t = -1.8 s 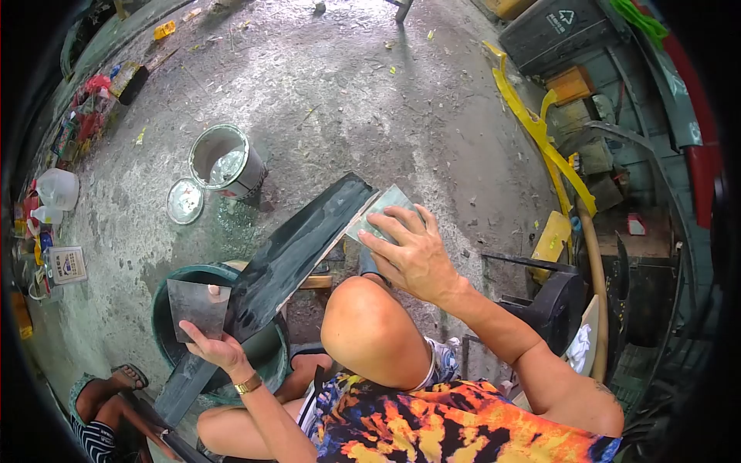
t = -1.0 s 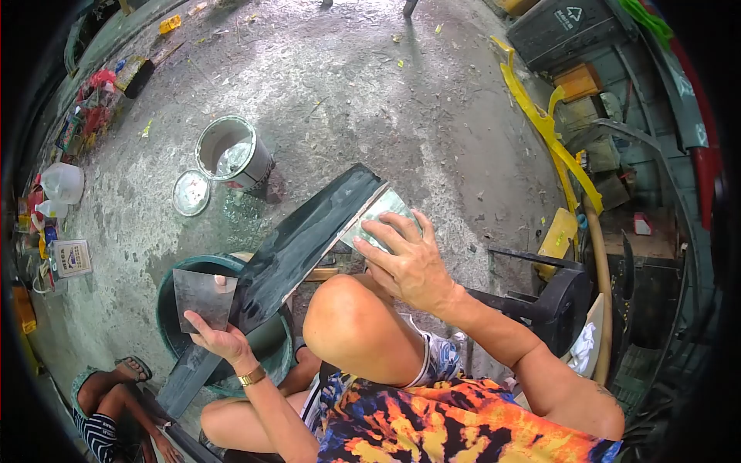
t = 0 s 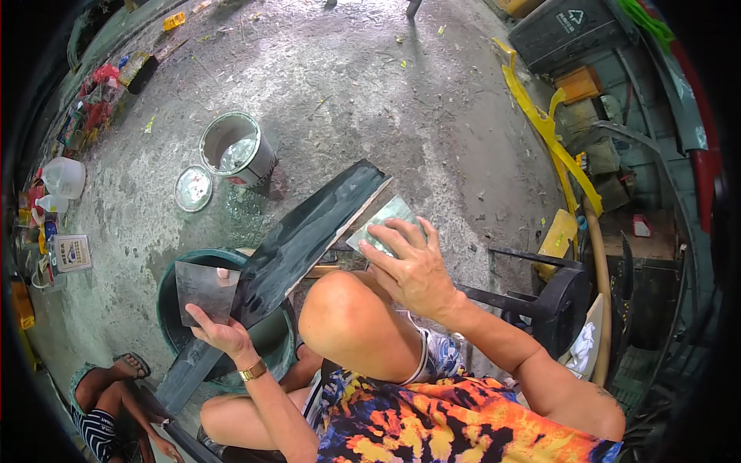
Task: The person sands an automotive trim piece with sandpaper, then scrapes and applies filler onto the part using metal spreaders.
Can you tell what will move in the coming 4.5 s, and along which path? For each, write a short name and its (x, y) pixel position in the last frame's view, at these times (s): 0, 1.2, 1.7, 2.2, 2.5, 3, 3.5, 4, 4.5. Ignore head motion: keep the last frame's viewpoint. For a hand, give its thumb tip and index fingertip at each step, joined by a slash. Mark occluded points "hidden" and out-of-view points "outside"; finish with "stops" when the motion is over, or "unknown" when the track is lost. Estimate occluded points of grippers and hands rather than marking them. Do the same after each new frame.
metal spreader with filler: (383, 228) (427, 165) (407, 187) (417, 184) (405, 193) (407, 185) (420, 180) (417, 171) (416, 183)
right hand: (378, 270)/(369, 247) (416, 204)/(406, 182) (397, 221)/(391, 196) (403, 211)/(399, 188) (391, 230)/(387, 200) (400, 230)/(386, 206) (408, 218)/(397, 199) (401, 205)/(394, 184) (427, 183)/(406, 175)

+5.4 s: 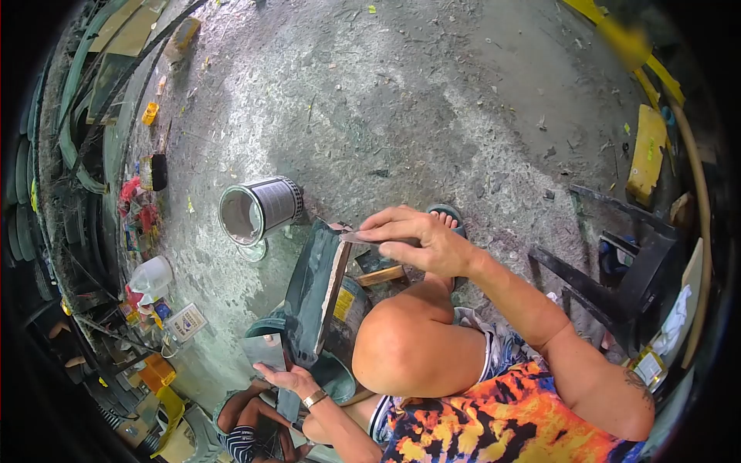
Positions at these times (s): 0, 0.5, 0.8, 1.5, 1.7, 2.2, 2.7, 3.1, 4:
metal spreader with filler: (368, 237) (375, 227) (364, 234) (379, 211) (372, 208) (363, 228) (443, 215) (362, 458) (415, 375)
clean metal spreader: (264, 352) (265, 350) (265, 349) (266, 350) (265, 349) (265, 350) (260, 353) (290, 392) (346, 391)
left hand: (252, 365)/(255, 348) (252, 362)/(255, 344) (252, 361)/(256, 347) (253, 361)/(255, 345) (253, 361)/(255, 345) (253, 361)/(256, 343) (250, 365)/(251, 347) (273, 406)/(273, 390) (335, 401)/(328, 388)
right hand: (385, 253)/(363, 238) (369, 259)/(374, 220) (361, 273)/(358, 251) (376, 247)/(366, 240) (372, 240)/(357, 238) (377, 247)/(359, 230) (473, 218)/(451, 180) (392, 447)/outside (431, 380)/(400, 367)

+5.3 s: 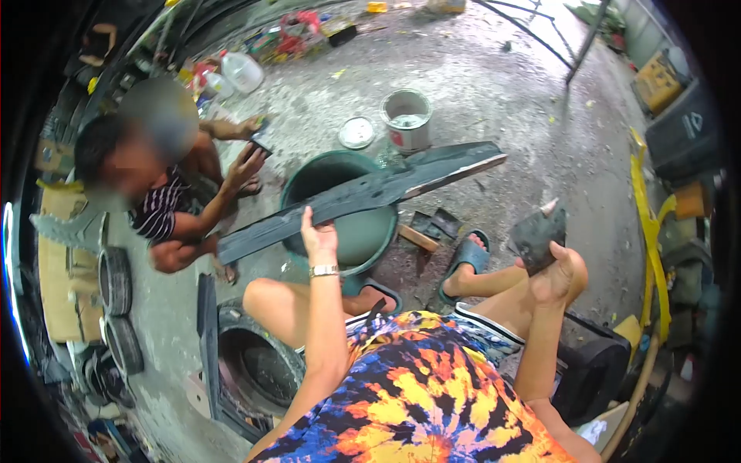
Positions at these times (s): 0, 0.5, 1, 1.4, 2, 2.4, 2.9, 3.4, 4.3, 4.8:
long dark automotive trim piece: (353, 197) (268, 43) (301, 112) (359, 154) (339, 174) (337, 195) (347, 208) (343, 208) (357, 222) (359, 208)
metal spreader with filler: (540, 237) (610, 245) (615, 211) (626, 233) (610, 239) (594, 254) (516, 275) (480, 179) (525, 157) (493, 260)
right hand: (555, 241)/(547, 226) (619, 259)/(617, 233) (622, 229)/(621, 205) (631, 253)/(628, 230) (619, 256)/(617, 240) (607, 267)/(600, 244) (543, 282)/(528, 255) (475, 192)/(477, 165) (519, 158)/(522, 141) (502, 267)/(495, 243)

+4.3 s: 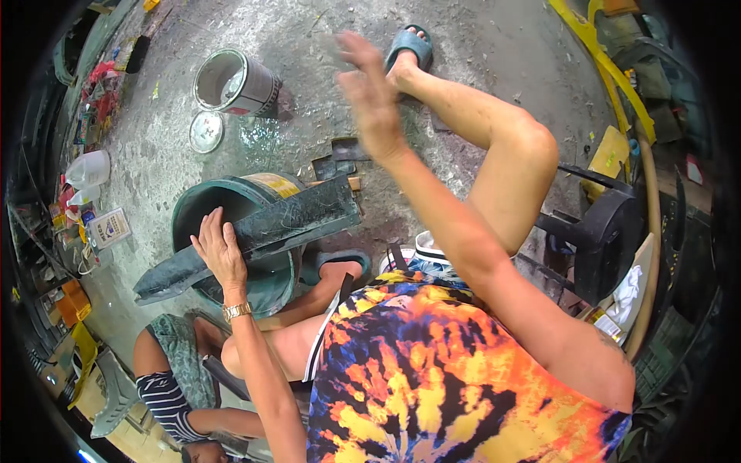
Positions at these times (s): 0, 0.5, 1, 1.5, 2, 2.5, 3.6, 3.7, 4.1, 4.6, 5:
long dark automotive trim piece: (251, 238) (234, 243) (230, 244) stops
metal spreader with filler: (357, 64) (398, 216) (372, 219) (370, 216) (371, 219) (403, 229) (392, 197) (392, 196) (380, 193) (375, 201) (373, 213)
left hand: (228, 223)/(220, 210) (300, 238)/(266, 192) unknown
right hand: (345, 75)/(341, 42) (411, 225)/(390, 188) (383, 229)/(367, 197) (380, 229)/(364, 202) (381, 233)/(365, 206) (422, 220)/(400, 207) (394, 229)/(384, 205) (394, 226)/(387, 202) (375, 226)/(367, 203) (369, 232)/(362, 208) (368, 244)/(362, 221)

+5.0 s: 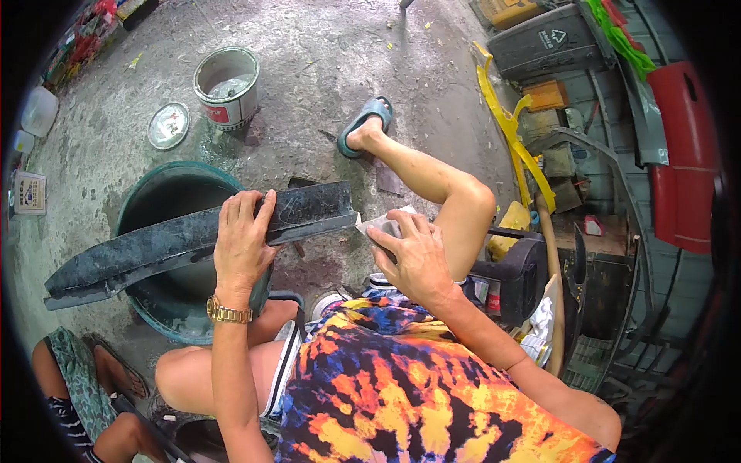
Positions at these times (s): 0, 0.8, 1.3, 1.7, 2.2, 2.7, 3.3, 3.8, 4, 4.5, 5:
long dark automotive trim piece: (205, 238) (203, 226) (209, 226) (209, 226) (250, 211) (245, 208) (254, 218) (245, 215) stops
metal spreader with filler: (388, 226) (396, 225) (416, 202) (407, 207) (416, 223) (420, 211) (416, 216) (403, 215) (391, 229) (389, 228) (382, 223)
left hand: (272, 242)/(272, 192) (271, 229)/(273, 196) (275, 232)/(277, 196) (274, 232)/(276, 196) (272, 220)/(282, 190) (268, 226)/(278, 195) (264, 232)/(282, 191) (260, 234)/(273, 190) (263, 232)/(275, 190) (264, 237)/(272, 195) (265, 240)/(272, 196)
right hand: (378, 253)/(374, 233) (416, 250)/(402, 228) (408, 240)/(406, 214) (396, 243)/(394, 218) (434, 213)/(404, 208) (431, 209)/(410, 198) (422, 227)/(409, 203) (407, 232)/(401, 202) (402, 228)/(381, 213) (405, 227)/(377, 214) (388, 238)/(374, 213)

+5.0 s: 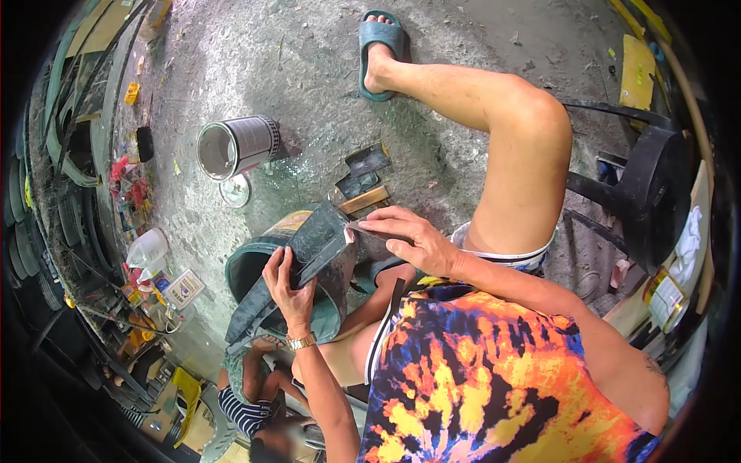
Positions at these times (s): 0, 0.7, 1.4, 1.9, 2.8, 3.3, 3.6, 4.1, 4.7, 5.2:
long dark automotive trim piece: (281, 275) (281, 277) (280, 275) (280, 274) (275, 277) (278, 275) (259, 285) (241, 282) (240, 286) (239, 290)
metal spreader with filler: (379, 233) (375, 233) (383, 228) (380, 243) (365, 212) (375, 241) (404, 210) (366, 208) (320, 214) (319, 219)
left hand: (310, 274)/(289, 248) (309, 274)/(289, 248) (308, 273)/(288, 248) (305, 273)/(288, 247) (295, 279)/(286, 248) (300, 275)/(287, 247) (286, 271)/(277, 256) (283, 260)/(273, 248) (279, 258)/(267, 253) (279, 258)/(266, 254)
right hand: (391, 247)/(366, 226) (388, 251)/(364, 229) (390, 228)/(370, 218) (392, 255)/(370, 238) (375, 210)/(359, 196) (382, 247)/(366, 219) (447, 181)/(407, 178) (398, 206)/(358, 185) (343, 232)/(315, 199) (340, 244)/(320, 209)

